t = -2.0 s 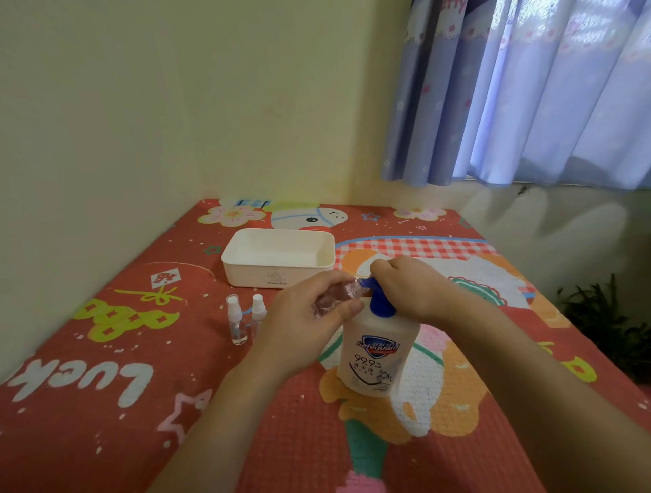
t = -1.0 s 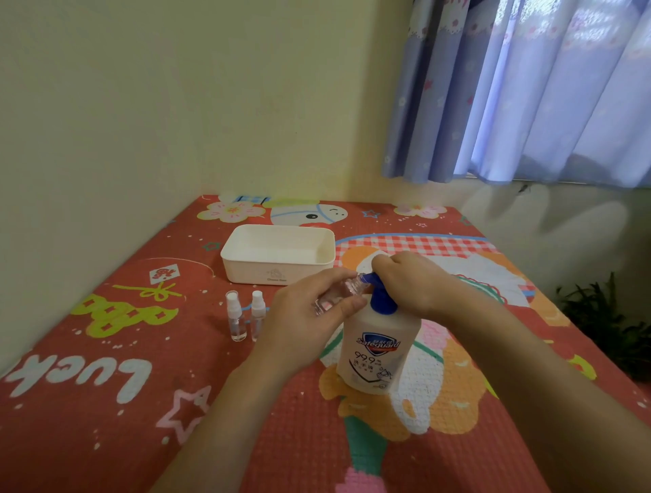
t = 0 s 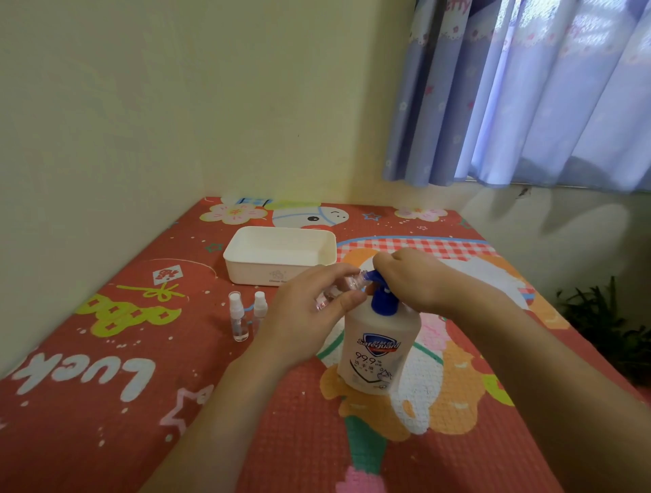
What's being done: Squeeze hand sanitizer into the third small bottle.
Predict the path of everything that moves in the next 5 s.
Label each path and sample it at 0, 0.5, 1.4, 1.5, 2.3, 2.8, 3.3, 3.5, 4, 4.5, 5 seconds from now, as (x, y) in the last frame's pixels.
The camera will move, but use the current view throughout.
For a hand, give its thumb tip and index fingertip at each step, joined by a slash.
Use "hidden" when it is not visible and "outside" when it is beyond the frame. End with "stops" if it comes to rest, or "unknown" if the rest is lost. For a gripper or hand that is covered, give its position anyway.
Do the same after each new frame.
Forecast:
right hand: (380, 273)/(389, 280) (377, 282)/(382, 283) (375, 281)/(379, 278) (377, 281)/(384, 283) (376, 279)/(385, 283) (377, 272)/(382, 285) (377, 280)/(383, 283) (376, 281)/(381, 281) (377, 278)/(383, 283) (372, 285)/(373, 283) (376, 277)/(381, 281)

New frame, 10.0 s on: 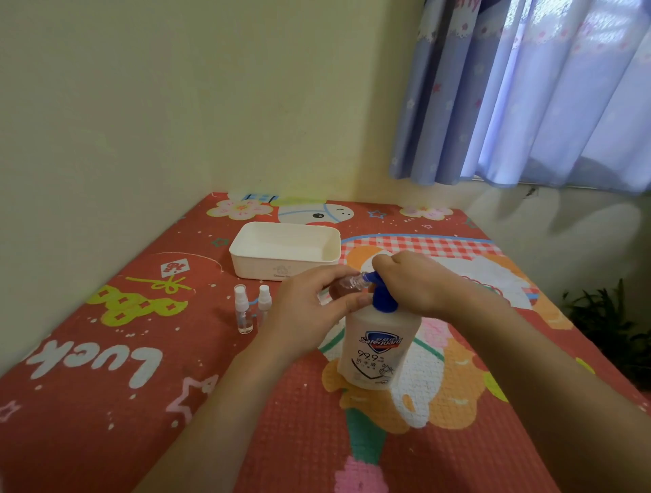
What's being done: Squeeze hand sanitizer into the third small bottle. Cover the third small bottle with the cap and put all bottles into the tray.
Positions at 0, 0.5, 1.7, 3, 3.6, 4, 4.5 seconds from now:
small clear spray bottle: (344, 289) (345, 288) (344, 288) (321, 287) (259, 291) (245, 298) (243, 301)
left hand: (369, 290)/(363, 270) (366, 291)/(361, 270) (367, 291)/(362, 272) (339, 286)/(340, 273) (275, 297)/(267, 274) (256, 305)/(250, 275) (258, 310)/(239, 288)
right hand: (376, 278)/(381, 276) (379, 275)/(388, 277) (378, 277)/(388, 282) (377, 234)/(382, 263) (309, 266)/(307, 280) (293, 304)/(292, 303) (298, 322)/(302, 313)

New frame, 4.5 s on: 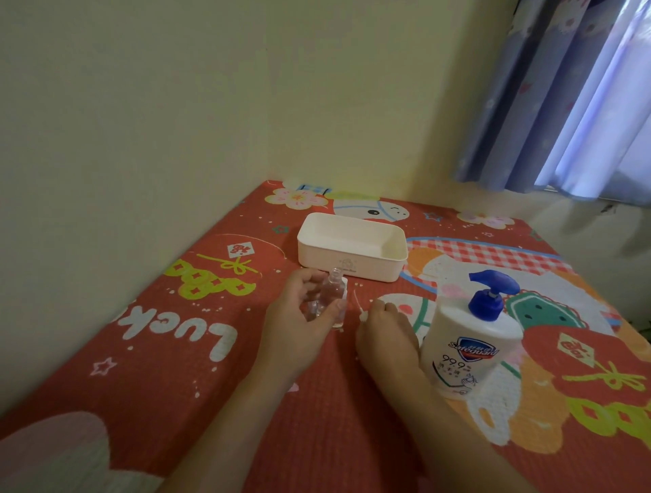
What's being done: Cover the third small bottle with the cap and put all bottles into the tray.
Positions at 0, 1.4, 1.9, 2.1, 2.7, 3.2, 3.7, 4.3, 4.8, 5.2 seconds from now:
small clear spray bottle: (331, 291) (319, 299) (323, 305) (323, 307) (326, 305) (329, 309) (330, 311) (331, 311) (335, 315) (341, 309)
white spray cap with tube: (364, 316) (368, 269) (348, 281) (348, 283) (352, 278) (345, 290) (354, 282) (356, 279) (355, 289) (360, 282)
left hand: (343, 301)/(329, 278) (333, 302)/(324, 277) (339, 306)/(336, 278) (341, 306)/(338, 280) (339, 310)/(339, 284) (341, 310)/(339, 285) (343, 310)/(339, 281) (344, 311)/(340, 279) (351, 318)/(343, 287) (354, 313)/(344, 278)
right hand: (369, 318)/(371, 309) (371, 265)/(359, 251) (350, 276)/(333, 267) (343, 279)/(336, 272) (331, 273)/(337, 255) (323, 258)/(362, 294) (335, 272)/(358, 286) (333, 276)/(369, 289) (342, 297)/(347, 294) (347, 286)/(348, 281)

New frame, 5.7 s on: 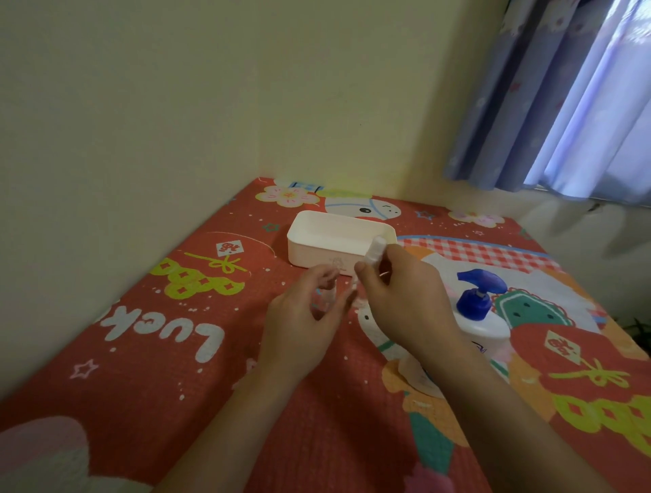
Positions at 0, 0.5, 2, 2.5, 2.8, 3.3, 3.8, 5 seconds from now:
small clear spray bottle: (366, 271) (355, 301) (350, 305) stops
white spray cap with tube: (376, 249) (364, 279) (355, 285) stops
white rectangular plastic tray: (341, 243) (341, 243) (277, 252) (208, 281) (180, 303) (175, 346) (251, 398) (330, 383)
left hand: (351, 288)/(336, 266) (286, 242)/(291, 241) (241, 270)/(225, 274) (175, 316)/(155, 325) (154, 342)/(114, 357) (111, 340)/(82, 382) (166, 379)/(154, 406) (244, 373)/(230, 406)
right hand: (363, 252)/(368, 267) (362, 265)/(359, 292) (340, 322)/(335, 334) (277, 302)/(272, 297) (254, 294)/(259, 278) (260, 342)/(266, 353) (348, 398)/(344, 385) (443, 353)/(476, 297)

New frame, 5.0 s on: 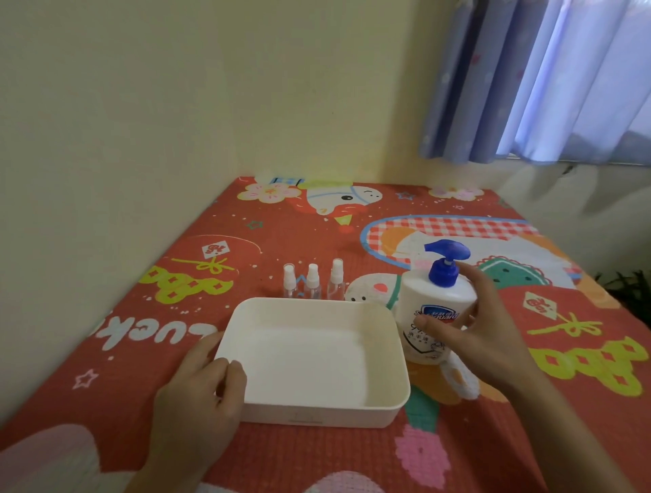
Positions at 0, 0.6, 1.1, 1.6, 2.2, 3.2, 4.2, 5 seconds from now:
small clear spray bottle: (336, 288) (336, 288) (336, 288) (336, 288) (336, 288) (323, 320) (316, 333) (316, 333)
white spray cap with tube: (337, 269) (337, 269) (337, 269) (337, 269) (337, 269) (326, 298) (317, 308) (317, 308)
small clear spray bottle: (312, 285) (312, 285) (312, 285) (312, 285) (312, 285) (312, 285) (312, 285) (353, 282)
white rectangular plastic tray: (313, 360) (324, 359) (322, 365) (321, 367) (324, 364) (320, 371) stops
white sanitizer bottle with blue pump: (433, 309) (412, 235) (285, 287) (272, 304) stops
left hand: (236, 362)/(227, 395) (247, 362)/(237, 395) (254, 364)/(244, 391) (244, 366)/(238, 391) (242, 366)/(241, 390) (231, 370)/(229, 396) stops
right hand: (420, 321)/(446, 266) (397, 244)/(433, 190) (269, 299)/(295, 241) (258, 312)/(284, 259) (343, 262)/(349, 243) (322, 303)/(328, 306) (316, 276)/(319, 264) (356, 273)/(373, 281)

